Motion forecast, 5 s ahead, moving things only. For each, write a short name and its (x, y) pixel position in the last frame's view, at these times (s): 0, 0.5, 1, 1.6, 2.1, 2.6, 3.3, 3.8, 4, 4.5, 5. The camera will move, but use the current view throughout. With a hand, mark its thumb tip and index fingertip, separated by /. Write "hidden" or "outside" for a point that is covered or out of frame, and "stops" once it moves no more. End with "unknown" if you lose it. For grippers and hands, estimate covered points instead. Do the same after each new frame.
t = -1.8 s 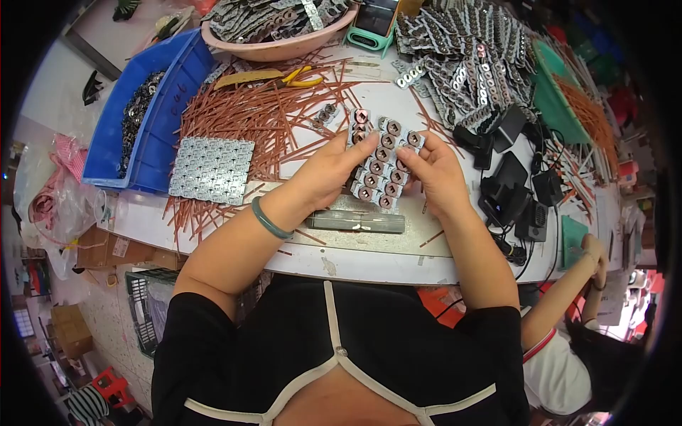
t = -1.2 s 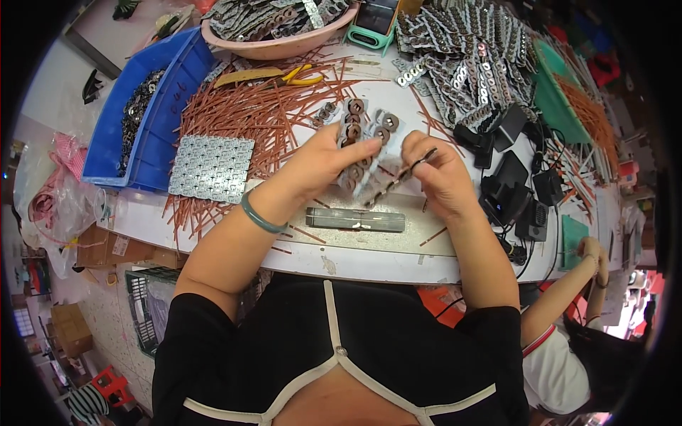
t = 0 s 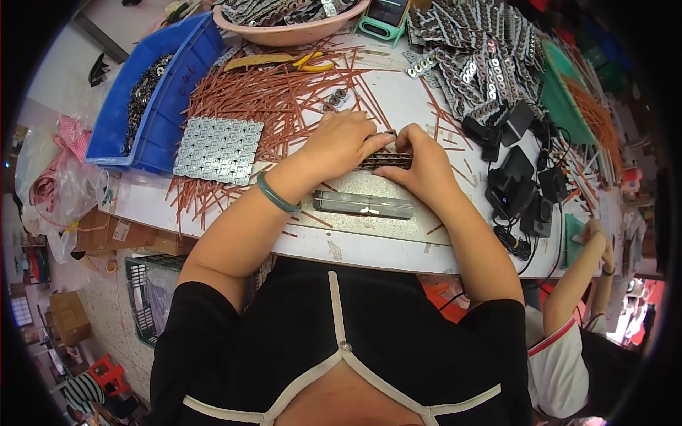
bunch of metal snap-button strips: (384, 159) (381, 153) (386, 155) (389, 152) (392, 153) (396, 138) (396, 135) (397, 135) (399, 136) (389, 143) (386, 143)
left hand: (385, 142)/(368, 137) (376, 174)/(369, 133) (371, 168)/(377, 134) (368, 167)/(372, 136) (375, 171)/(380, 142) (380, 151)/(386, 124) (378, 148)/(388, 118) (380, 151)/(388, 122) (389, 154)/(396, 106) (381, 119)/(395, 142) (380, 117)/(393, 145)
right hand: (383, 171)/(397, 144) (383, 170)/(394, 145) (388, 169)/(395, 138) (400, 171)/(406, 144) (403, 171)/(406, 146) (407, 158)/(411, 129) (407, 159)/(411, 123) (409, 153)/(412, 124) (406, 154)/(411, 125) (444, 119)/(406, 121) (443, 114)/(398, 124)

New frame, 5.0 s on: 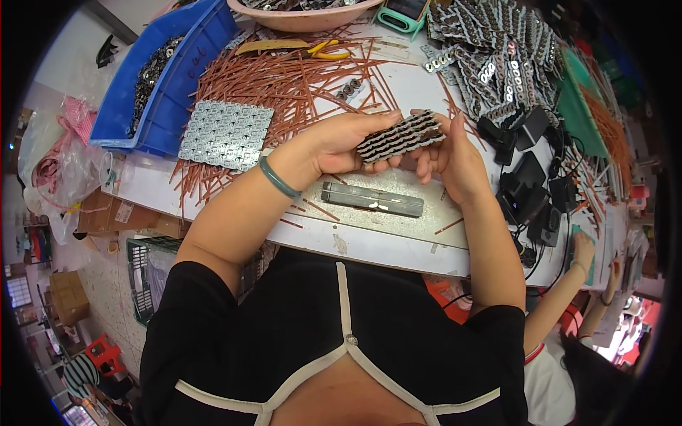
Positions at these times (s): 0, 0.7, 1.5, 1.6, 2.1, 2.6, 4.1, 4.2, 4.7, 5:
bunch of metal snap-button strips: (400, 137) (400, 143) (401, 145) (401, 152) (465, 92) (499, 24) hidden hidden hidden hidden
sheet of metal snap-button strips: (226, 135) (226, 135) (226, 135) (226, 135) (226, 135) (226, 135) (415, 83) (419, 93) (418, 68) (419, 113)
left hand: (395, 111)/(406, 141) (396, 114)/(408, 144) (400, 120)/(409, 143) (405, 128)/(407, 133) (389, 119)/(389, 112) (417, 166)/(414, 150) (375, 76)/(391, 70) (381, 87)/(392, 76) (380, 95)/(383, 74) (393, 161)/(412, 130)
right hand: (460, 113)/(413, 119) (460, 110)/(409, 121) (450, 113)/(405, 125) (432, 127)/(405, 130) (473, 93)/(477, 87) (494, 28)/(509, 15) (452, 141)/(450, 137) (460, 134)/(479, 106) (478, 119)/(465, 94) (460, 119)/(455, 104)

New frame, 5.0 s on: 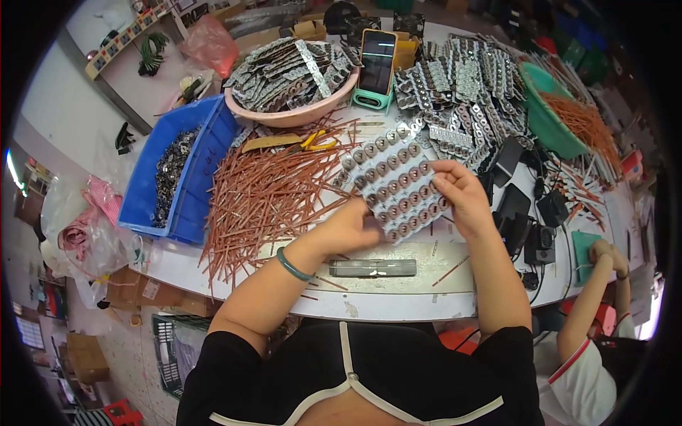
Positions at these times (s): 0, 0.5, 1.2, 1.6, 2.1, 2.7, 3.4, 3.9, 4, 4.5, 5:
sheet of metal snap-button strips: (399, 185) (401, 184) (393, 198) (393, 204) (395, 205) (393, 214) (366, 185) (384, 212) stops
left hand: (386, 231)/(397, 200) (360, 175)/(370, 179) (348, 170)/(370, 171) (344, 181)/(374, 183) (377, 190)/(390, 176) (394, 215)/(394, 188) (379, 200)/(373, 170) (384, 223)/(378, 207) (385, 225)/(381, 208) (380, 231)/(381, 199) (373, 231)/(376, 202)
right hand: (434, 180)/(429, 167) (443, 179)/(436, 156) (413, 197)/(407, 183) (407, 206)/(398, 190) (407, 195)/(395, 187) (407, 193)/(394, 186) (409, 205)/(411, 202) (396, 231)/(407, 195) (394, 232)/(401, 197) (395, 232)/(399, 206) (398, 228)/(407, 202)

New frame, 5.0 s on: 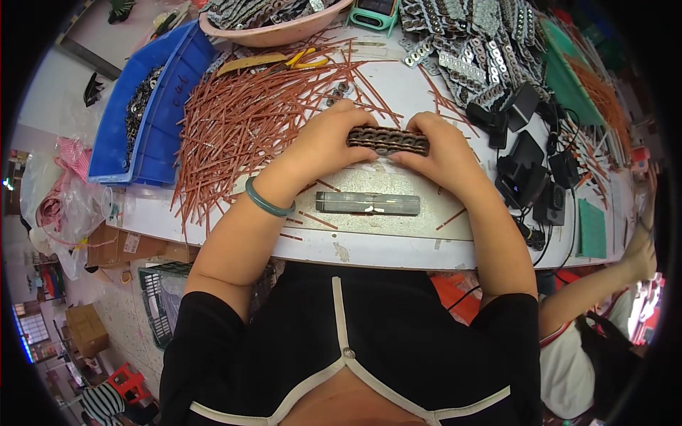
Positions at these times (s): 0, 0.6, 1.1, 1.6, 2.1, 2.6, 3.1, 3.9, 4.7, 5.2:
sheet of metal snap-button strips: (388, 141) (390, 145) (396, 134) (401, 127) (398, 122) (397, 125) (397, 152) (399, 162) (398, 148) (394, 144)
left hand: (369, 161)/(373, 128) (371, 160)/(373, 131) (376, 151)/(386, 120) (379, 142)/(388, 112) (375, 137)/(383, 106) (386, 143)/(387, 91) (396, 140)/(407, 143) (401, 156)/(411, 161) (387, 127)/(403, 143) (381, 121)/(402, 141)
right hand: (398, 160)/(410, 131) (406, 163)/(407, 134) (410, 155)/(415, 125) (412, 156)/(414, 110) (410, 146)/(410, 106) (410, 147)/(408, 112) (425, 130)/(413, 99) (409, 120)/(408, 134) (451, 94)/(404, 107) (462, 92)/(405, 102)

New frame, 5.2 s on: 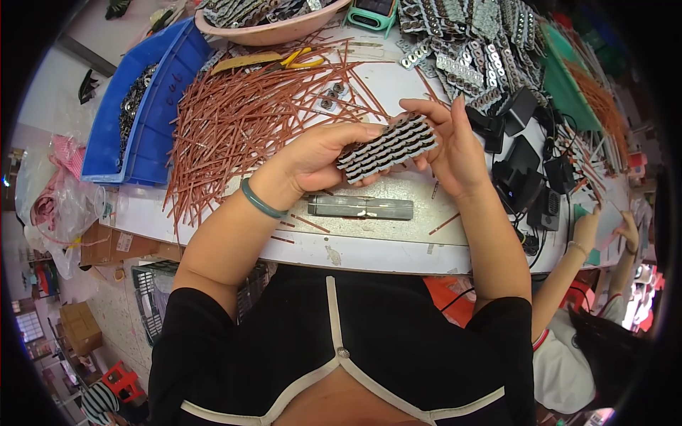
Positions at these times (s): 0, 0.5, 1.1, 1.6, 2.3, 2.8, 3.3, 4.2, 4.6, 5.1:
sheet of metal snap-button strips: (388, 148) (380, 149) (396, 120) (416, 103) (441, 82) outside hidden hidden hidden hidden
brown cardboard label: (247, 61) (247, 61) (247, 61) (247, 61) (247, 61) (247, 61) (247, 61) (239, 46) (234, 159) (234, 159)
metal snap-button strip: hidden hidden hidden hidden hidden hidden hidden (210, 72) (210, 72) (228, 69)
left hand: (376, 125)/(397, 145) (375, 133)/(392, 131) (354, 108)/(363, 107) (366, 128)/(367, 115) (388, 180)/(391, 159) (404, 182)/(403, 164) (408, 177)/(409, 158) (414, 181)/(420, 158) (407, 183)/(415, 157) (413, 181)/(426, 150)
right hand: (459, 97)/(401, 106) (395, 146)/(390, 119) (406, 119)/(415, 105) (417, 111)/(430, 99) (452, 90)/(464, 77) (499, 3)/outside (467, 4)/outside (240, 58)/(246, 43) (246, 70)/(253, 62) (249, 80)/(256, 58)

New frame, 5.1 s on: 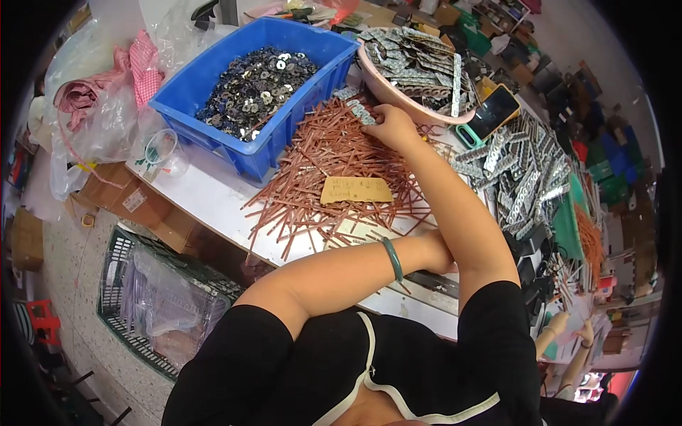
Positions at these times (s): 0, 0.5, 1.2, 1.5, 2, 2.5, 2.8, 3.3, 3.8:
metal snap-button strip: (361, 113) (382, 96) (373, 166) (373, 166) (389, 178) (428, 185) (422, 187) (500, 172) (466, 183)
metal snap-button strip: (345, 93) (345, 93) (345, 93) hidden hidden hidden (377, 67) (439, 144) (424, 172)
left hand: (458, 272)/(471, 252) (455, 268)/(465, 253) (453, 225)/(452, 211) (358, 91)/(355, 91) (347, 90)/(344, 90) (353, 72)/(351, 74) (365, 54)/(375, 49) (467, 164)/(461, 164) (449, 171)/(454, 176)
right hand: (364, 131)/(374, 115) (381, 96)/(388, 97) (453, 141)/(455, 142) (410, 202)/(411, 189) (401, 189)/(401, 181) (433, 197)/(433, 180) (425, 199)/(430, 182) (493, 182)/(489, 175) (460, 194)/(457, 185)

